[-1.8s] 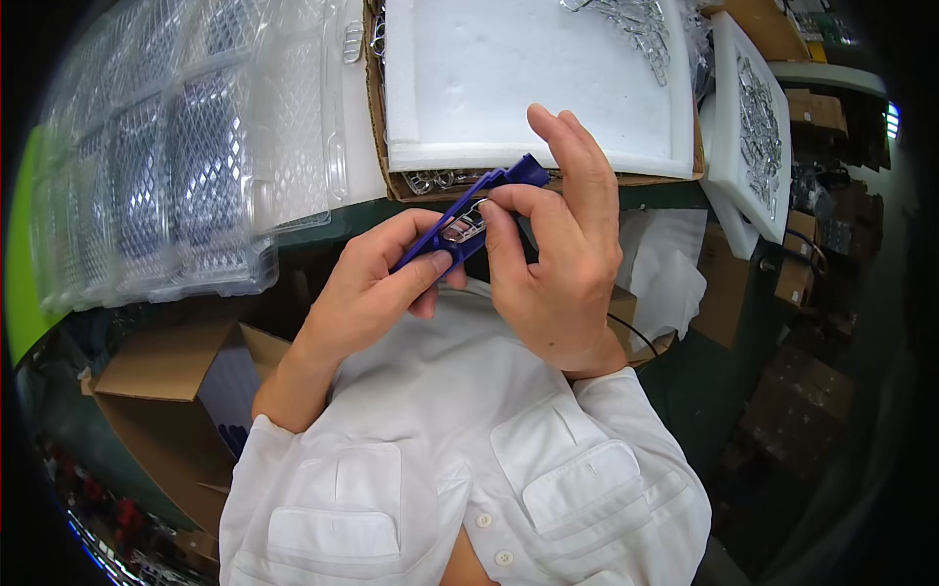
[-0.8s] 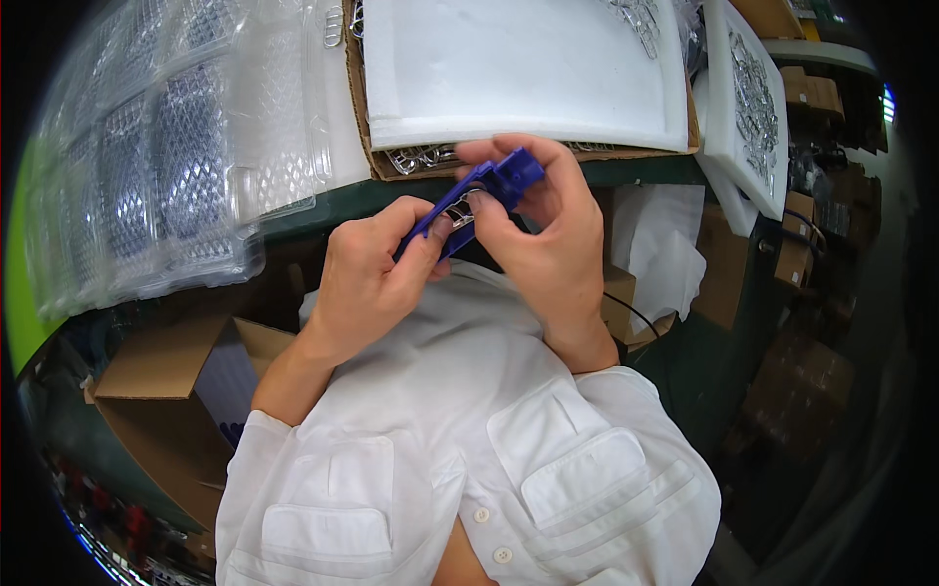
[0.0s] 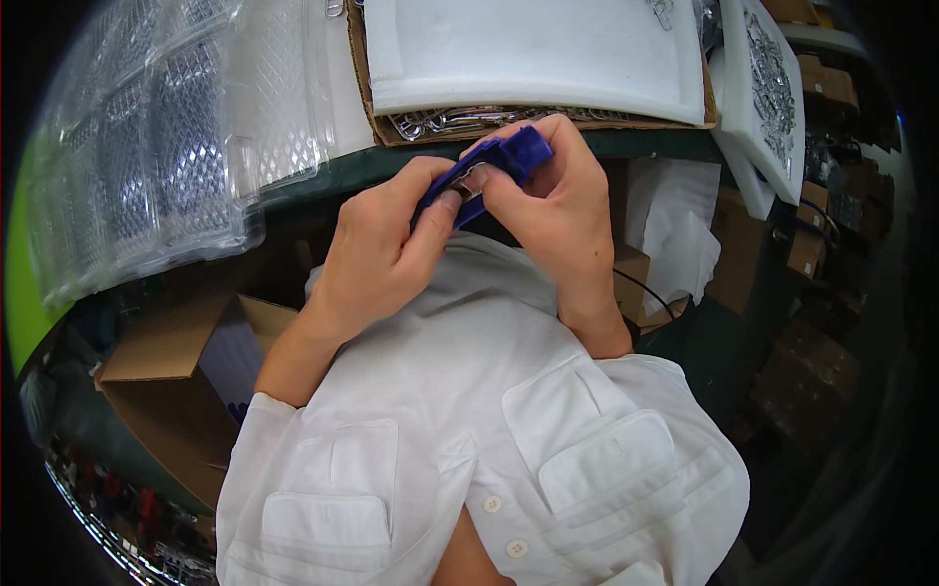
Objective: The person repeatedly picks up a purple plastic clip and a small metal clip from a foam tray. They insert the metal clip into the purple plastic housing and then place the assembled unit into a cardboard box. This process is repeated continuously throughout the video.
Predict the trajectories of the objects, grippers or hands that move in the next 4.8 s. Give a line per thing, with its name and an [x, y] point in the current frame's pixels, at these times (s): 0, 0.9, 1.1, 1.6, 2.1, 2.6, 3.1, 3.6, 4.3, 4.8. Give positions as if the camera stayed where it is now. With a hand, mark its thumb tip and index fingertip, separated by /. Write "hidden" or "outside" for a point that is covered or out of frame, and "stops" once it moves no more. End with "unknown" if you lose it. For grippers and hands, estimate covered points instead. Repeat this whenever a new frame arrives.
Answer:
purple plastic housing: [478, 176] [491, 198] [482, 242] [465, 229] hidden hidden hidden hidden hidden hidden
purple plastic housing: hidden hidden hidden hidden hidden hidden hidden hidden [328, 414] [201, 399]
small oval metal clip: [468, 183] [486, 234] [491, 250] [488, 232] hidden hidden hidden hidden hidden hidden
small oval metal clip: hidden hidden hidden hidden hidden hidden outside [670, 12] [708, 54] [671, 41]
left hand: [449, 194]/[455, 195] [426, 236]/[461, 203] [432, 298]/[429, 209] [437, 302]/[420, 223] unknown
right hand: [474, 169]/[502, 150] [505, 182]/[528, 138] [534, 236]/[552, 189] [528, 195]/[542, 148] [608, 154]/[627, 129] outside outside [684, 14]/outside [718, 62]/[705, 38] [693, 48]/[688, 30]

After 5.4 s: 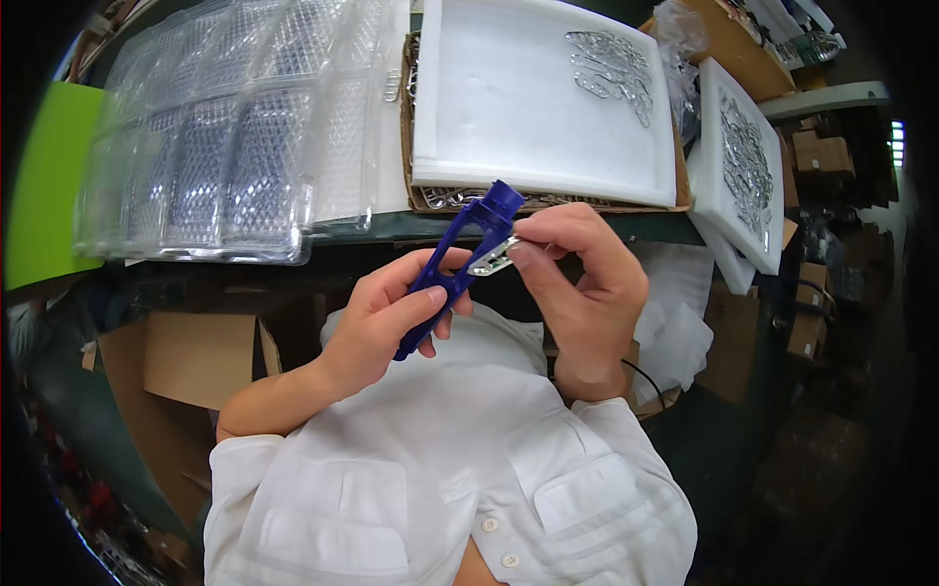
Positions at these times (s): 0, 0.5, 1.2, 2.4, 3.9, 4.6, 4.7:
purple plastic housing: [456, 267] [472, 258] [468, 257] [491, 284] hidden hidden hidden
small oval metal clip: [493, 258] [470, 256] [463, 262] [501, 280] hidden hidden hidden
left hand: [442, 290]/[464, 256] [453, 284]/[473, 253] [448, 278]/[466, 268] [453, 336]/[462, 267] [302, 504]/[298, 507] [289, 485]/[297, 480] [283, 491]/[290, 485]
right hand: [516, 249]/[521, 227] [499, 241]/[505, 231] [474, 253]/[488, 219] [526, 255]/[536, 221] [636, 100]/[630, 81] [647, 107]/[644, 93] [649, 109]/[646, 95]

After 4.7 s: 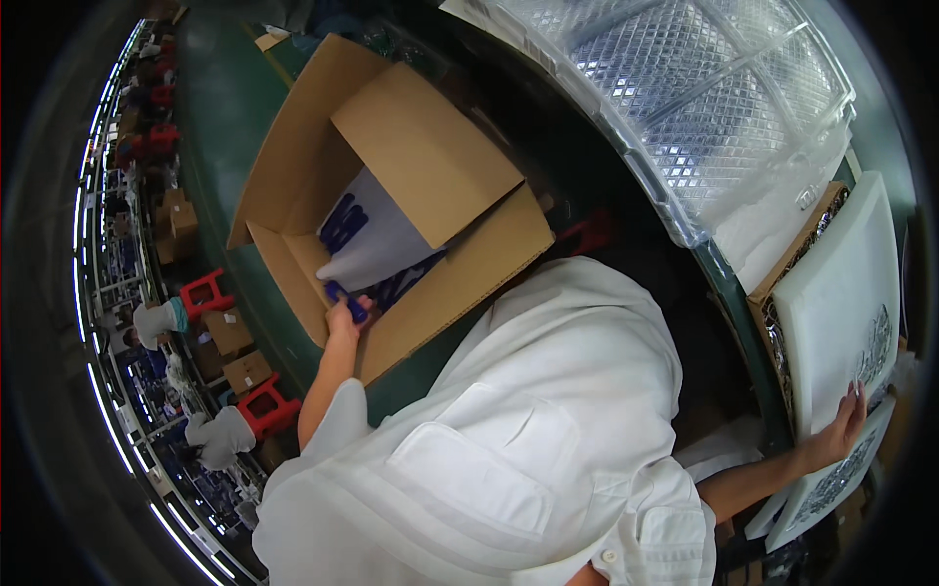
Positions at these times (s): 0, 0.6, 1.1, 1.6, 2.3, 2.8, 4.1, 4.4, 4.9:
purple plastic housing: [346, 300] [725, 301] [743, 384] [750, 374] [745, 358] [749, 415] [745, 423] [753, 426] [754, 425]
small oval metal clip: [855, 385] [800, 405] [758, 396] [747, 373] [740, 355] [754, 417] [746, 423] [754, 426] [756, 426]
left hand: [344, 290]/[354, 291] [693, 321]/[714, 304] [718, 392]/[733, 387] [719, 379]/[735, 370] [734, 360]/[721, 362] [706, 410]/[770, 390] [701, 412]/[750, 414] [702, 428]/[763, 408] [703, 422]/[761, 413]
right hand: [856, 397]/[863, 386] [813, 408]/[825, 405] [773, 403]/[783, 407] [775, 379]/[804, 380] [750, 358]/[770, 359] [756, 418]/[785, 424] [760, 425]/[790, 427] [767, 424]/[795, 429] [771, 416]/[799, 420]

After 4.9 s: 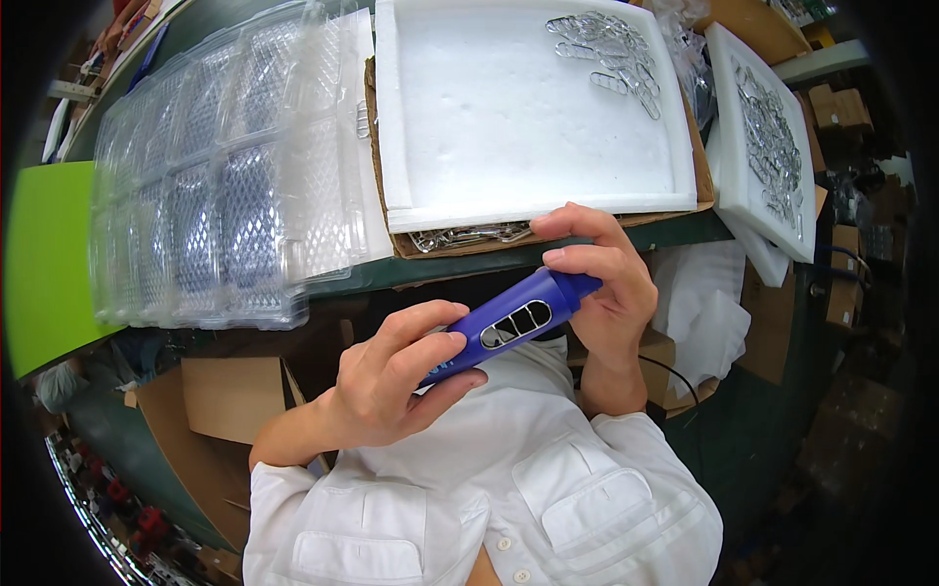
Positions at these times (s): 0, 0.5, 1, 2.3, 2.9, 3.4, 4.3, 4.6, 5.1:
purple plastic housing: [509, 327] [482, 311] outside [601, 318] [591, 312] [582, 293] outside stops
small oval metal clip: [515, 324] [492, 301] outside [651, 319] [648, 304] [630, 291] hidden hidden hidden
left hand: [475, 379]/[461, 334] [457, 365]/[444, 309] outside [605, 338]/[621, 328] [608, 331]/[617, 327] [600, 302]/[597, 312] [138, 69]/[144, 46] [182, 435]/[177, 425] [342, 524]/[338, 526]
right hand: [550, 276]/[548, 254] [543, 265]/[540, 223] [615, 259]/[638, 207] [711, 324]/[679, 192] [705, 298]/[657, 182] [689, 296]/[657, 180] [674, 131]/[678, 111] [664, 105]/[665, 83] [646, 106]/[643, 84]

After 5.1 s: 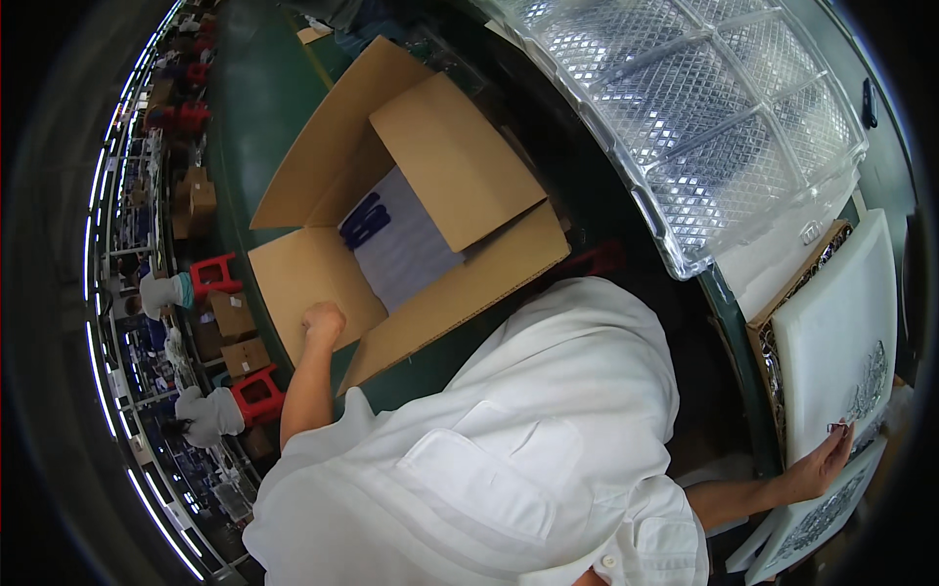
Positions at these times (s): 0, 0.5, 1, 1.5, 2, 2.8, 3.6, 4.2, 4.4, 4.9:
purple plastic housing: hidden [360, 225] [324, 208] [530, 137] [689, 373] [695, 371] [705, 349] [692, 389] [694, 384] [868, 155]
small oval metal clip: [838, 426] [813, 449] [811, 439] [792, 445] [761, 439] [747, 410] [741, 382] [751, 437] [754, 435] hidden
left hand: [337, 308]/[331, 303] [362, 207]/[369, 212] [322, 204]/[327, 204] [591, 189]/[637, 174] [709, 423]/[727, 412] [715, 409]/[736, 402] [734, 383]/[723, 388] [716, 418]/[777, 410] [717, 415]/[776, 407] [896, 202]/[890, 180]
right hand: [842, 431]/[852, 422] [810, 456]/[820, 451] [815, 448]/[825, 443] [803, 453]/[812, 448] [767, 446]/[777, 451] [760, 415]/[768, 427] [750, 387]/[769, 387] [752, 439]/[779, 450] [757, 434]/[784, 445] [778, 448]/[802, 449]

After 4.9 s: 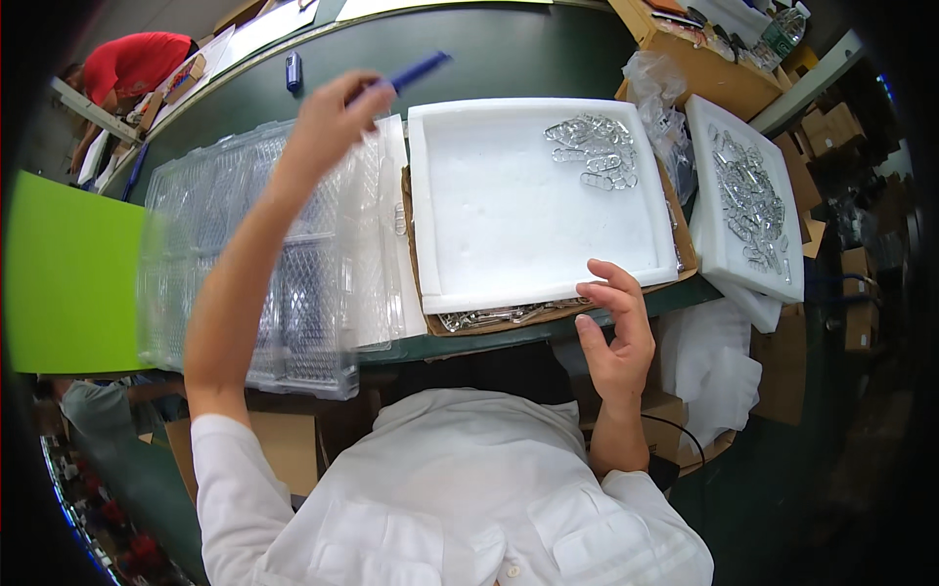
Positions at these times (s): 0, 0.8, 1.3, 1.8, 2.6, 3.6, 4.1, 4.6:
purple plastic housing: [402, 79] [367, 72] [367, 72] hidden hidden hidden hidden hidden
purple plastic housing: hidden hidden [290, 526] [293, 519] [286, 526] [491, 373] [488, 371] [482, 370]
small oval metal clip: hidden [594, 176] [626, 229] [643, 209] [657, 233] [493, 370] stops
left hand: [384, 97]/[381, 89] [245, 488]/[239, 482] [308, 555]/[313, 555] [287, 514]/[287, 511] [283, 521]/[288, 521] [466, 402]/[489, 373] [463, 397]/[485, 372] [466, 394]/[481, 366]
right hand: [581, 320]/[590, 291] [614, 182]/[610, 169] [640, 220]/[630, 204] [639, 205]/[641, 186] [665, 231]/[667, 216] [525, 355]/[528, 345] [509, 353]/[515, 349] [508, 343]/[519, 328]

